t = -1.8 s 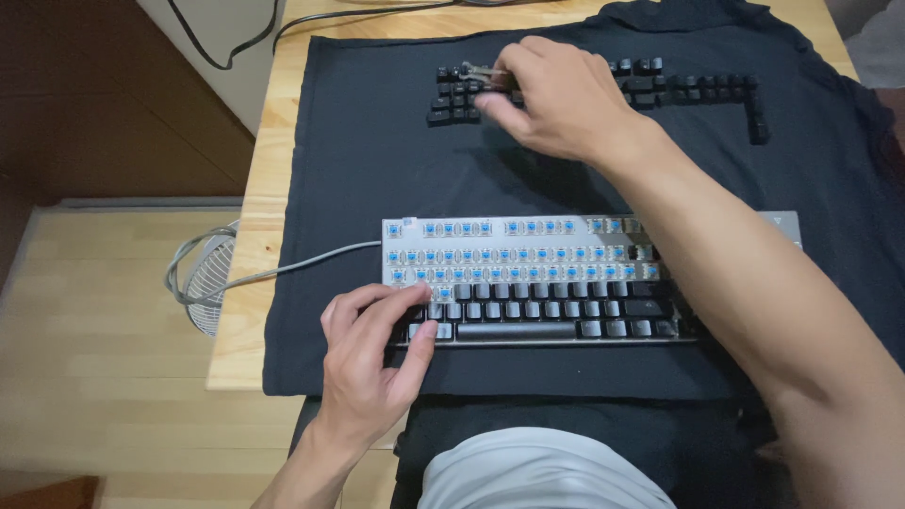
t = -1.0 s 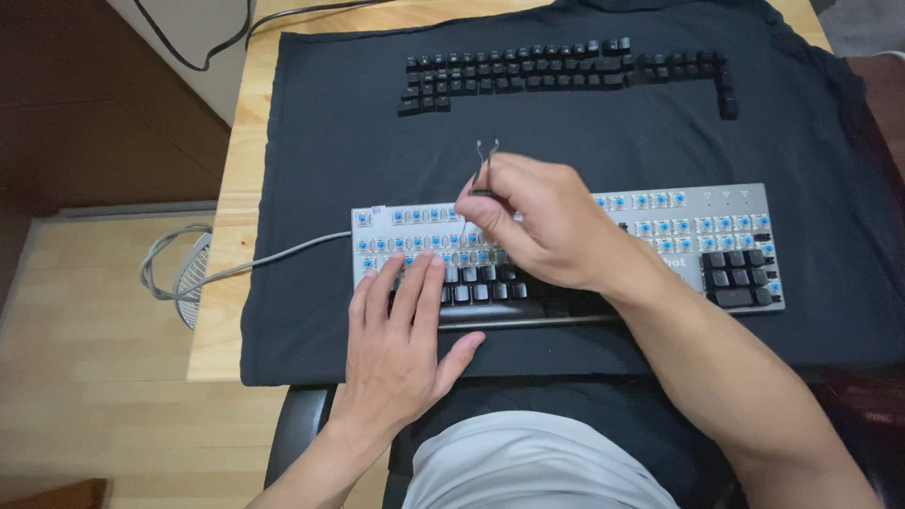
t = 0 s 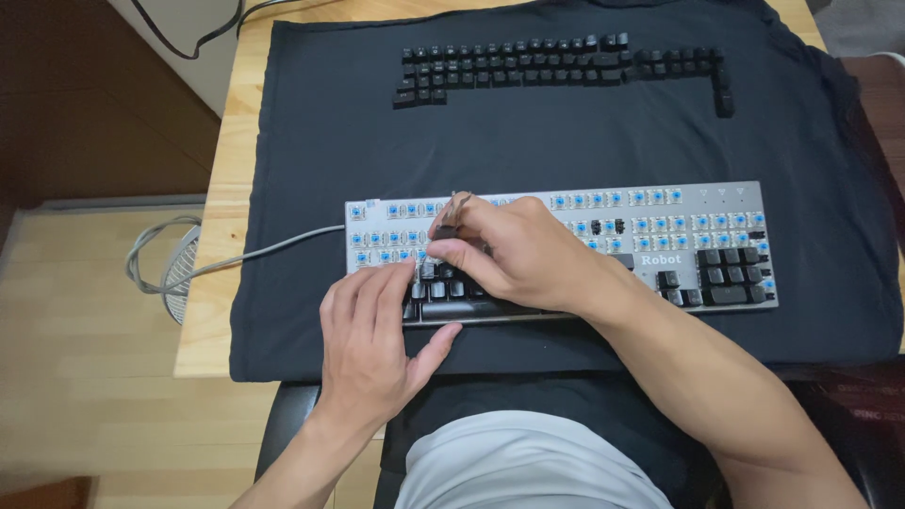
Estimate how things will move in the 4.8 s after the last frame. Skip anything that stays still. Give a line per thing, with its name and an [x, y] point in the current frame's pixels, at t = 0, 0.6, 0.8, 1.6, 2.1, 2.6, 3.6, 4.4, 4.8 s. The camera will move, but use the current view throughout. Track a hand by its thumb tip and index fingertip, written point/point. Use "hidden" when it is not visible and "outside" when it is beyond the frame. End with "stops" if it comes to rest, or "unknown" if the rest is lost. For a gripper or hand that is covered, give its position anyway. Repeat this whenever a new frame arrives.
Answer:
metal keycap puller: [451, 218] [427, 254] [434, 252] [433, 262] [433, 265] [434, 270] [474, 230] [426, 292] [421, 288]
left hand: [455, 321]/[409, 268] [453, 322]/[406, 265] [455, 323]/[411, 282] [453, 320]/[417, 290] [453, 323]/[415, 287] [455, 323]/[414, 286] [452, 324]/[410, 279] [425, 307]/[404, 299] [424, 308]/[402, 299]
right hand: [437, 250]/[444, 234] [426, 273]/[431, 260] [432, 265]/[430, 262] [430, 269]/[429, 267] [431, 270]/[428, 268] [435, 270]/[429, 268] [452, 242]/[443, 239] [418, 302]/[412, 295] [415, 299]/[410, 293]

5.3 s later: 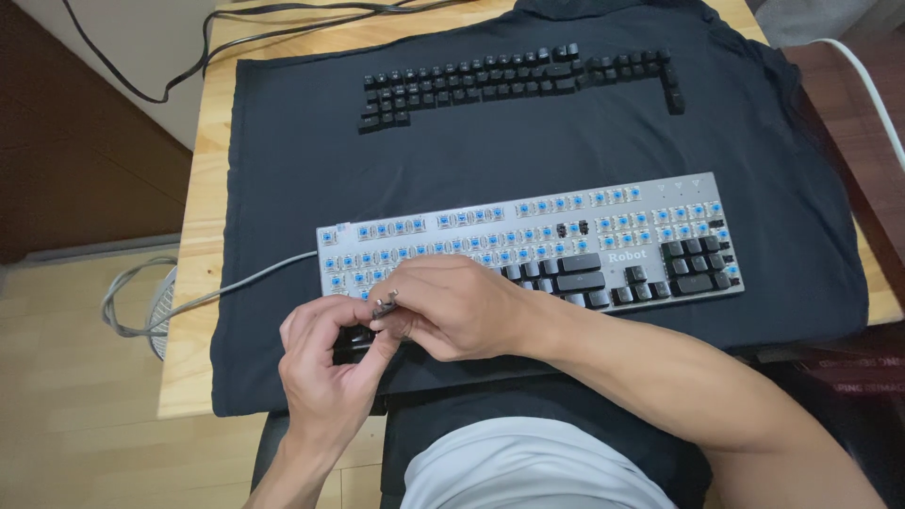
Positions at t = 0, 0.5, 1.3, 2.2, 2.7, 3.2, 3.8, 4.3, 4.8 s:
metal keycap puller: [383, 305] [382, 303] [398, 294] [413, 333] [410, 325] [443, 123] [411, 109] [414, 103] [419, 157]
black keycap: hidden hidden hidden [384, 313] [394, 314] hidden hidden hidden [411, 115]
left hand: [397, 322]/[374, 323] [397, 325]/[375, 321] [387, 321]/[367, 290] [389, 325]/[375, 304] [387, 325]/[378, 298] [390, 328]/[372, 294] [385, 323]/[368, 290] [388, 326]/[370, 291] [450, 338]/[411, 280]
right hand: [380, 317]/[376, 312] [378, 317]/[378, 311] [381, 307]/[377, 295] [391, 315]/[389, 308] [405, 314]/[395, 301] [444, 137]/[445, 123] [420, 123]/[419, 103] [421, 118]/[432, 106] [437, 169]/[422, 161]

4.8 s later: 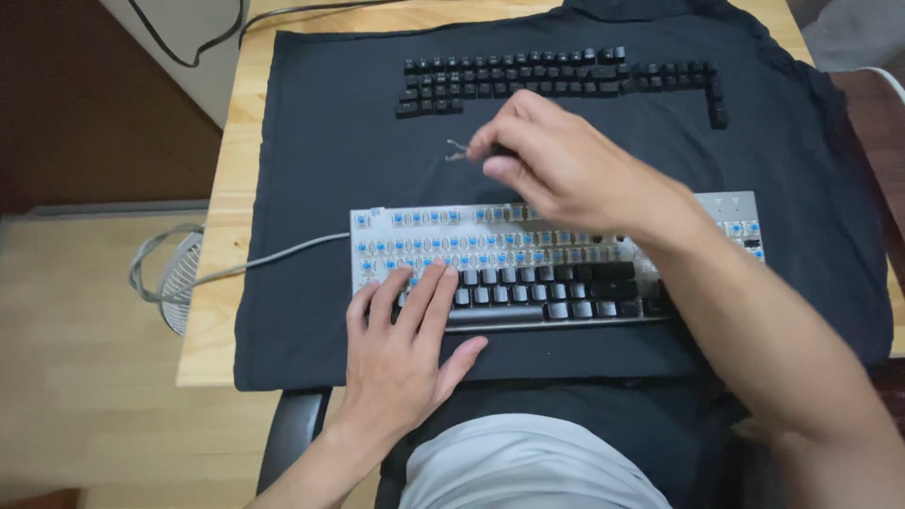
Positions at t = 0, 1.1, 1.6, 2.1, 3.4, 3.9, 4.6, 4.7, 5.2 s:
metal keycap puller: [472, 151] [479, 228] [461, 252] [439, 278] [457, 275] [472, 291] [452, 297] stops
left hand: [485, 336]/[452, 275] [475, 328]/[435, 292] [474, 328]/[432, 299] [472, 329]/[430, 302] [474, 328]/[436, 305] [476, 333]/[436, 294] [449, 316]/[431, 306] stops
right hand: [491, 165]/[474, 155] [459, 258]/[468, 239] [452, 274]/[454, 256] [446, 287]/[442, 280] [456, 279]/[449, 276] [462, 294]/[452, 290] [454, 302]/[441, 305] [455, 300]/[440, 307] [446, 307]/[444, 306]

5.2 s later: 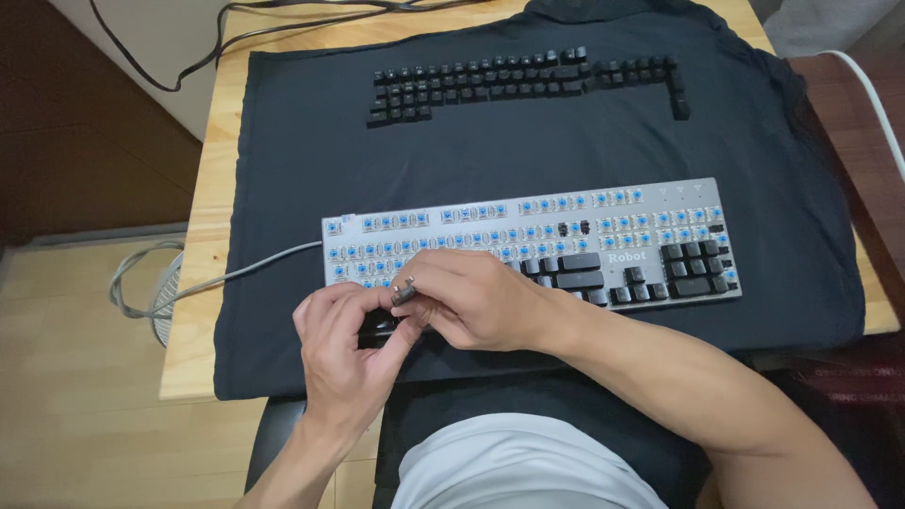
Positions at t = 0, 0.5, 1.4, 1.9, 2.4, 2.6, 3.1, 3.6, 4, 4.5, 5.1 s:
metal keycap puller: [403, 294] [421, 280] [439, 333] [438, 310] [456, 114] [440, 107] [436, 101] [431, 103] [474, 226] [465, 205] [447, 244]
black keycap: hidden hidden hidden [409, 286] hidden hidden hidden hidden [435, 106] stops
left hand: [418, 314]/[396, 306] [407, 309]/[393, 284] [401, 308]/[392, 288] [405, 305]/[396, 286] [419, 313]/[409, 289] [420, 314]/[411, 291] [419, 314]/[409, 290] [442, 325]/[420, 279] [459, 327]/[426, 272] [452, 324]/[424, 276] [448, 322]/[421, 278]
right hand: [403, 301]/[402, 301] [404, 296]/[395, 282] [408, 311]/[399, 291] [414, 289]/[406, 277] [454, 128]/[454, 109] [448, 121]/[448, 107] [441, 113]/[440, 99] [438, 132]/[458, 129] [457, 263]/[428, 233] [448, 243]/[468, 244] [432, 270]/[439, 256]

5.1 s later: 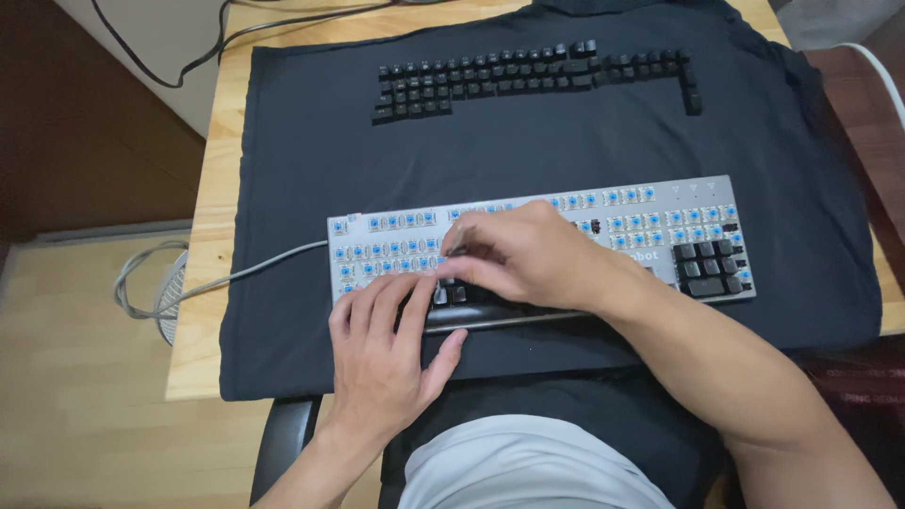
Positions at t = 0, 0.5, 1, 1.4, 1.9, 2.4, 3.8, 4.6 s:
metal keycap puller: [458, 246] [444, 266] [452, 269] [454, 271] [455, 275] [469, 275] [454, 298] [482, 332]
black keycap: [445, 280] hidden hidden hidden hidden hidden hidden [431, 315]
left hand: [459, 325]/[432, 280] [457, 324]/[426, 279] [458, 325]/[427, 282] [457, 328]/[428, 283] [460, 326]/[429, 282] [451, 315]/[424, 283] [439, 319]/[424, 300] [432, 323]/[421, 300]
right hand: [443, 273]/[450, 259] [438, 284]/[445, 273] [439, 280]/[445, 274] [442, 281]/[443, 276] [446, 280]/[443, 278] [447, 296]/[449, 291] [432, 310]/[428, 302] [438, 330]/[428, 306]

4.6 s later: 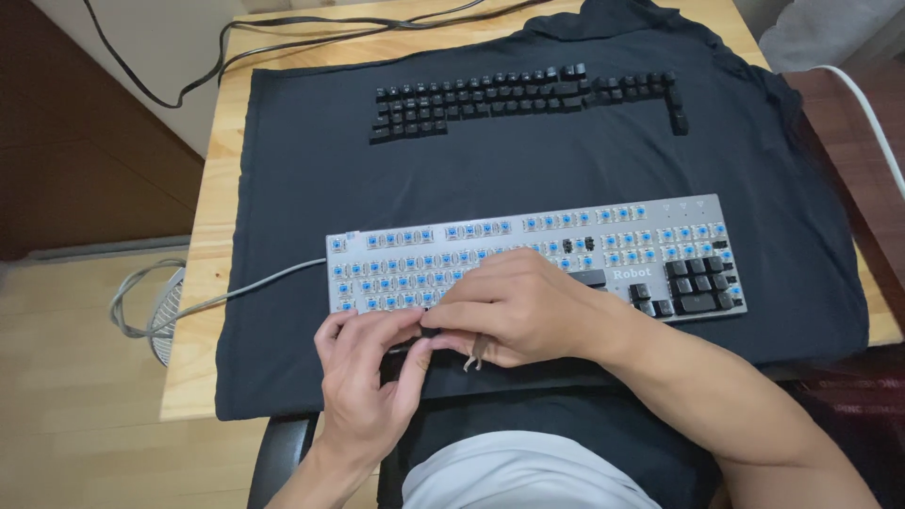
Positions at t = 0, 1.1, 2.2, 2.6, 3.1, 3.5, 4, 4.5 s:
metal keycap puller: [479, 348] [473, 350] [486, 135] [460, 114] [462, 105] [484, 96] [505, 188] [495, 214]
black keycap: [428, 331] [429, 330] hidden hidden hidden [453, 121] stops
left hand: [430, 339]/[418, 316] [429, 343]/[408, 317] [429, 343]/[419, 320] [429, 342]/[417, 319] [429, 342]/[417, 317] [459, 345]/[439, 298] [499, 331]/[465, 279] [495, 330]/[449, 281]
right hand: [435, 346]/[426, 322] [434, 338]/[425, 322] [490, 149]/[487, 139] [470, 128]/[461, 111] [465, 124]/[457, 101] [521, 117]/[489, 107] [491, 206]/[476, 190] [478, 246]/[488, 232]

